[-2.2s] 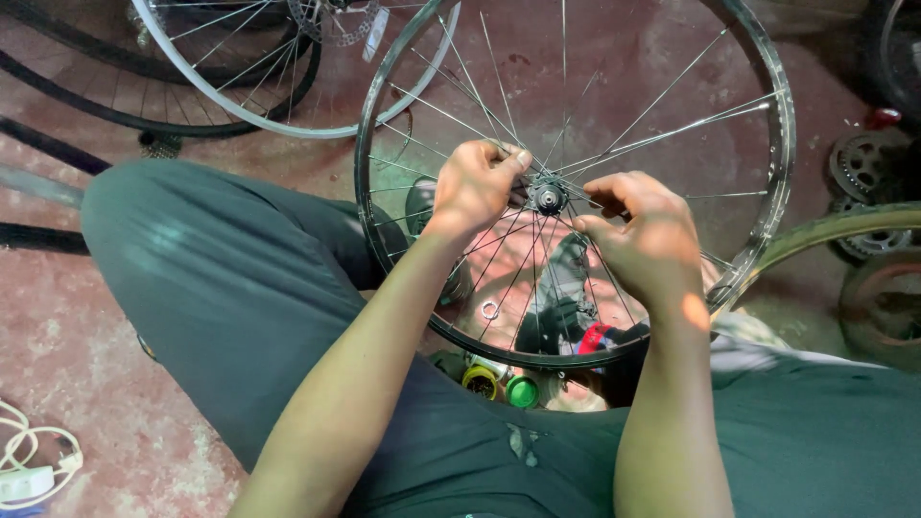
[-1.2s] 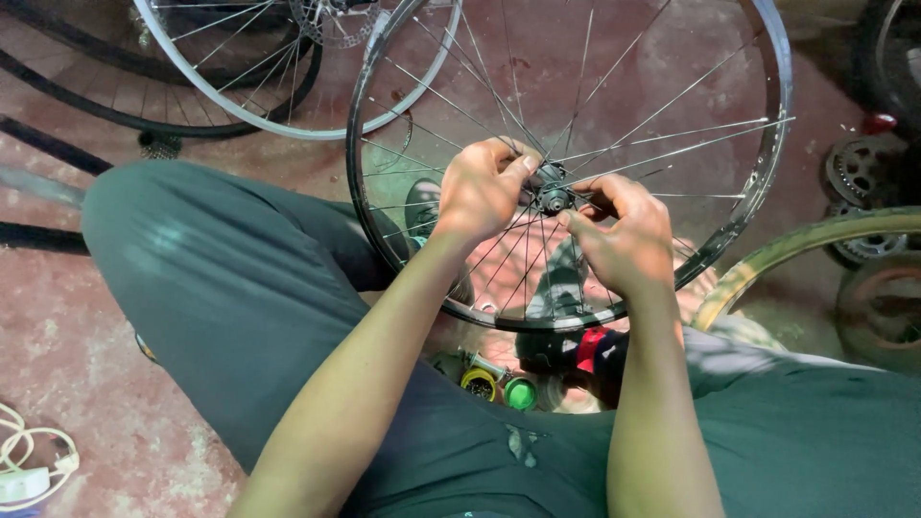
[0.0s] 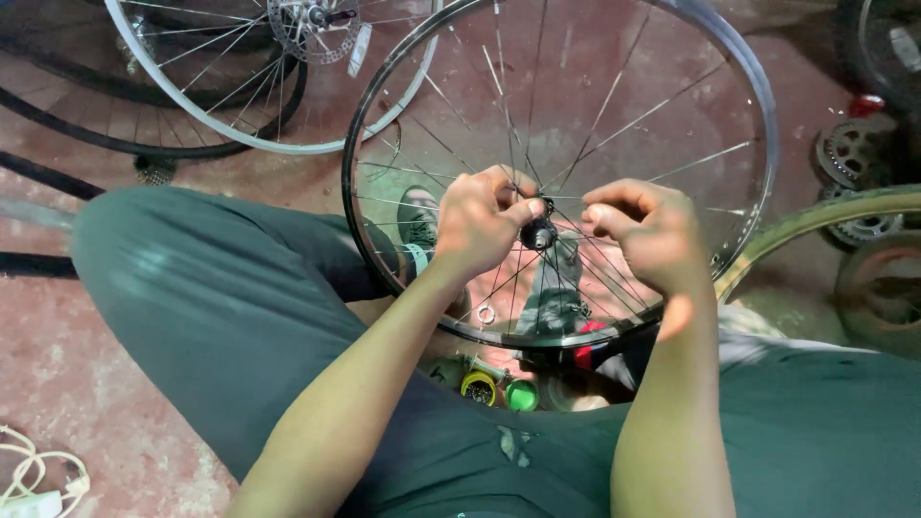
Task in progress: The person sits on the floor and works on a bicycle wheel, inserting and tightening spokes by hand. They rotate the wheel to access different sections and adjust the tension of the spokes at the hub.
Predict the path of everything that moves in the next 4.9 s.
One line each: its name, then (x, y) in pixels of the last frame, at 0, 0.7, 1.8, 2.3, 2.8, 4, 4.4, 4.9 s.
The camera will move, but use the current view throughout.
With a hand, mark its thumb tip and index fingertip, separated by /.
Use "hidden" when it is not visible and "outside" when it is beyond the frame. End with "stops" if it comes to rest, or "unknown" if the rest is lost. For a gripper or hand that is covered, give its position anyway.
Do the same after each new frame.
black-rimmed bicycle wheel: (553, 194) (569, 184) (563, 188) (560, 187) (560, 188) (557, 192) stops
left hand: (534, 210)/(529, 197) (531, 190)/(529, 182) (524, 186)/(523, 182) stops
right hand: (594, 214)/(586, 203) (572, 217)/(554, 211) (567, 214)/(573, 197) (565, 216)/(573, 200) (565, 217)/(571, 203) (564, 224)/(573, 206) (560, 223)/(571, 206) (554, 221)/(572, 207)

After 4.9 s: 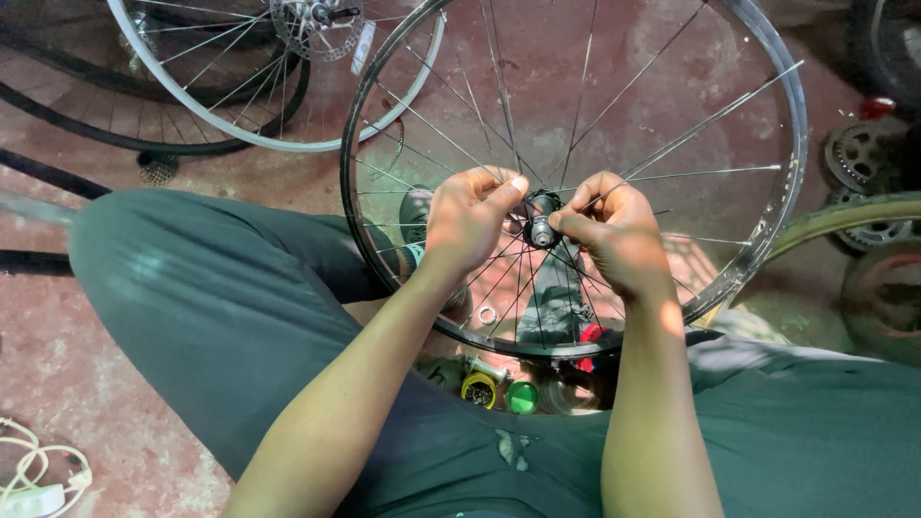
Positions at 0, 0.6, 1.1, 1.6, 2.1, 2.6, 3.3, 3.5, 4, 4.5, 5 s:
black-rimmed bicycle wheel: (558, 193) (556, 191) (553, 191) (563, 203) (550, 185) (534, 182) (511, 192) (512, 191) (501, 229) (519, 235) (519, 242)
left hand: (520, 187)/(525, 190) (522, 190)/(526, 193) (528, 202)/(527, 203) (541, 222)/(537, 224) (538, 219)/(533, 217) (561, 268)/(525, 256) (459, 204)/(464, 152) (493, 227)/(493, 174) (521, 216)/(515, 179) (560, 227)/(562, 179) (556, 233)/(551, 187)
right hand: (556, 220)/(575, 206) (539, 222)/(569, 214) (553, 186)/(543, 141) (563, 188)/(561, 173) (554, 181)/(563, 180) (576, 160)/(584, 164) (559, 179)/(563, 174) (550, 177)/(557, 173) (530, 198)/(534, 200) (541, 231)/(563, 211) (538, 228)/(554, 207)

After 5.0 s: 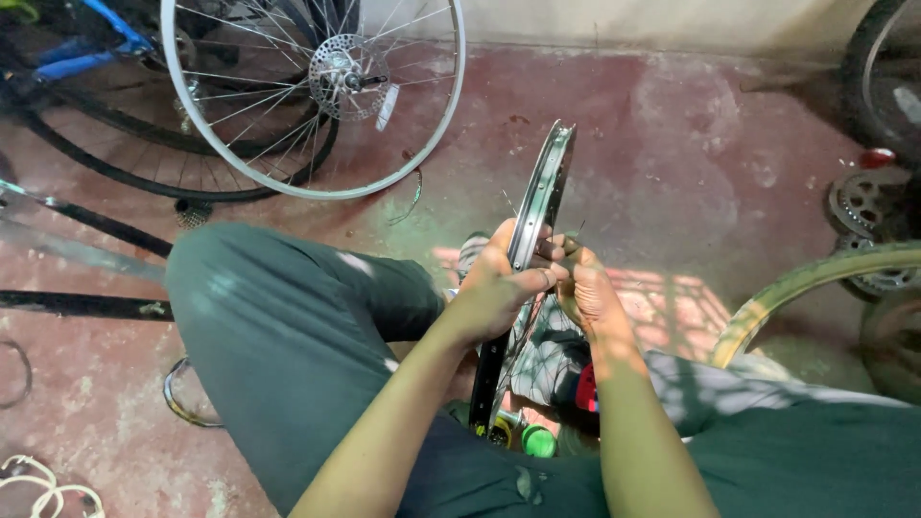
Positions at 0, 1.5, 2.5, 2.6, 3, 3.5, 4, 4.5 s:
black-rimmed bicycle wheel: (525, 281) (566, 238) (548, 245) (544, 249) (527, 256) (545, 277) (556, 290) (559, 286)
small metal spoke nipple: hidden hidden hidden hidden hidden (620, 189) (617, 244) (618, 274)
left hand: (558, 274)/(554, 233) (571, 278)/(572, 224) (557, 284)/(565, 226) (552, 282)/(560, 225) (543, 278)/(551, 220) (573, 299)/(584, 247) (593, 325)/(593, 275) (590, 313)/(592, 256)
right hand: (543, 268)/(557, 249) (635, 318)/(627, 289) (593, 329)/(593, 327) (596, 338)/(600, 340) (610, 307)/(610, 312) (624, 198)/(626, 189) (619, 250)/(619, 239) (644, 257)/(618, 250)

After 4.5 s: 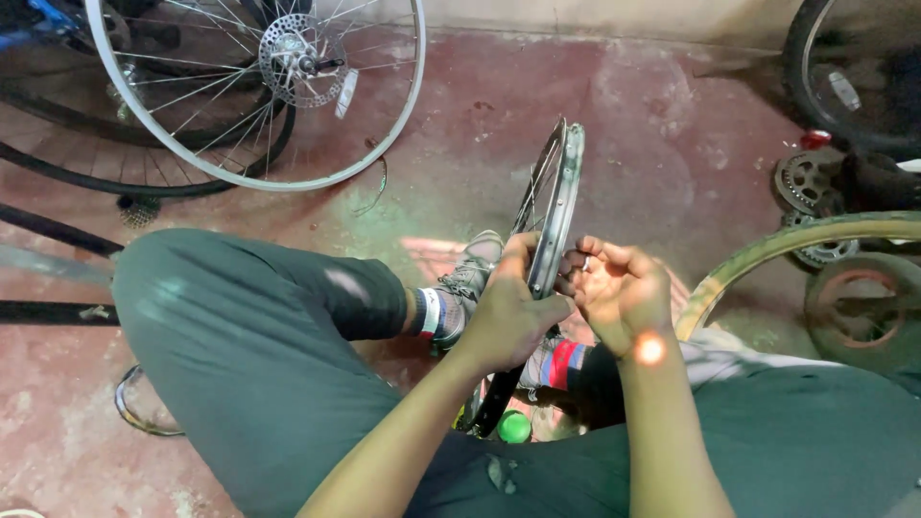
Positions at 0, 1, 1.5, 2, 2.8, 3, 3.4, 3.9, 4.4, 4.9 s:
small metal spoke nipple: (587, 263) (607, 250) (612, 251) (607, 244) (588, 246) (585, 247) (586, 246) (576, 236) hidden hidden
left hand: (565, 302)/(562, 246) (555, 281)/(549, 231) (557, 283)/(555, 237) (555, 286)/(555, 238) (552, 282)/(550, 235) (552, 283)/(552, 235) (556, 284)/(556, 236) stops
right hand: (610, 245)/(586, 240) (616, 256)/(602, 227) (620, 261)/(608, 231) (614, 242)/(608, 236) (595, 246)/(592, 236) (597, 249)/(592, 238) (603, 249)/(598, 237) (590, 242)/(586, 236) (569, 231)/(569, 233) (550, 228)/(568, 199)

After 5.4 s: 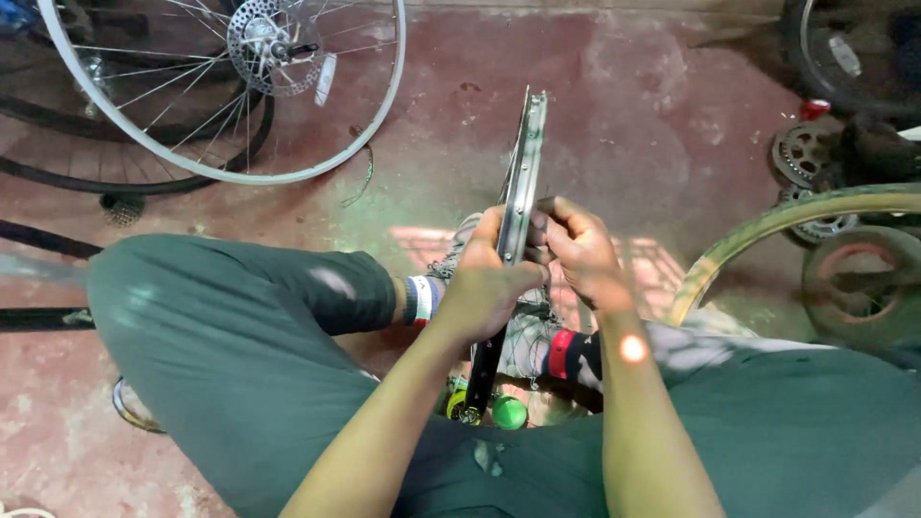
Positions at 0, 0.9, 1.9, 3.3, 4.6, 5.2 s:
black-rimmed bicycle wheel: (509, 256) (526, 245) (537, 238) (540, 237) stops
left hand: (539, 271)/(539, 227) (496, 197)/(509, 198) (511, 191)/(506, 201) (491, 189)/(492, 198) (491, 190)/(495, 204) (494, 191)/(498, 205)
right hand: (534, 215)/(528, 220) (517, 217)/(527, 227) (510, 215)/(536, 230) (517, 213)/(546, 236) (527, 212)/(558, 236) (527, 213)/(562, 236)

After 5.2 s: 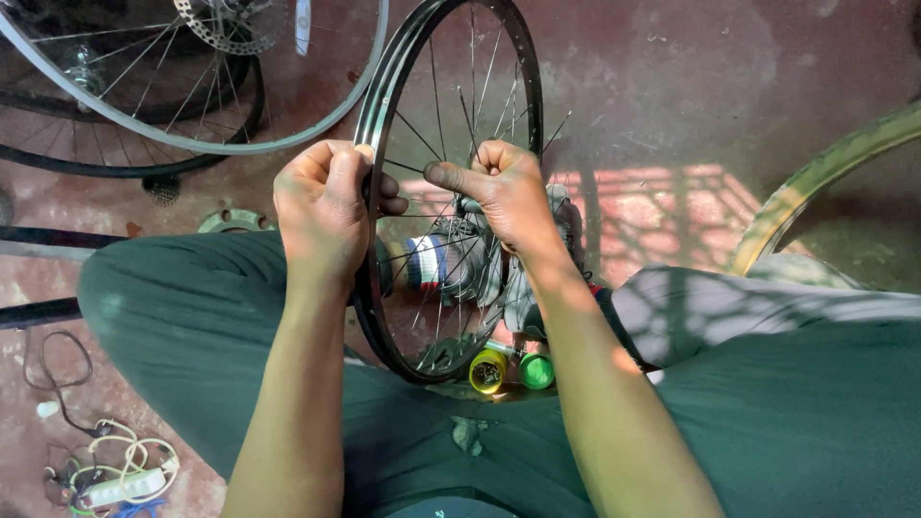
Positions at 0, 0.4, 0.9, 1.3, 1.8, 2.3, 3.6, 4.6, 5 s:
black-rimmed bicycle wheel: (453, 194) (452, 194) (447, 195) (448, 195) (464, 202) (434, 231) (433, 221) (419, 225) (417, 226)
left hand: (362, 152)/(373, 169) (361, 152)/(372, 168) (362, 153)/(377, 170) (366, 157)/(380, 173) (427, 152)/(451, 163) (437, 169)/(456, 188) (375, 187)/(405, 195) (390, 198)/(393, 199) (395, 200)/(396, 205)
right hand: (427, 168)/(486, 187) (426, 167)/(484, 186) (428, 168)/(482, 183) (429, 166)/(483, 184) (463, 158)/(494, 176) (526, 202)/(542, 219) (464, 185)/(476, 210) (443, 189)/(464, 212) (445, 185)/(458, 208)

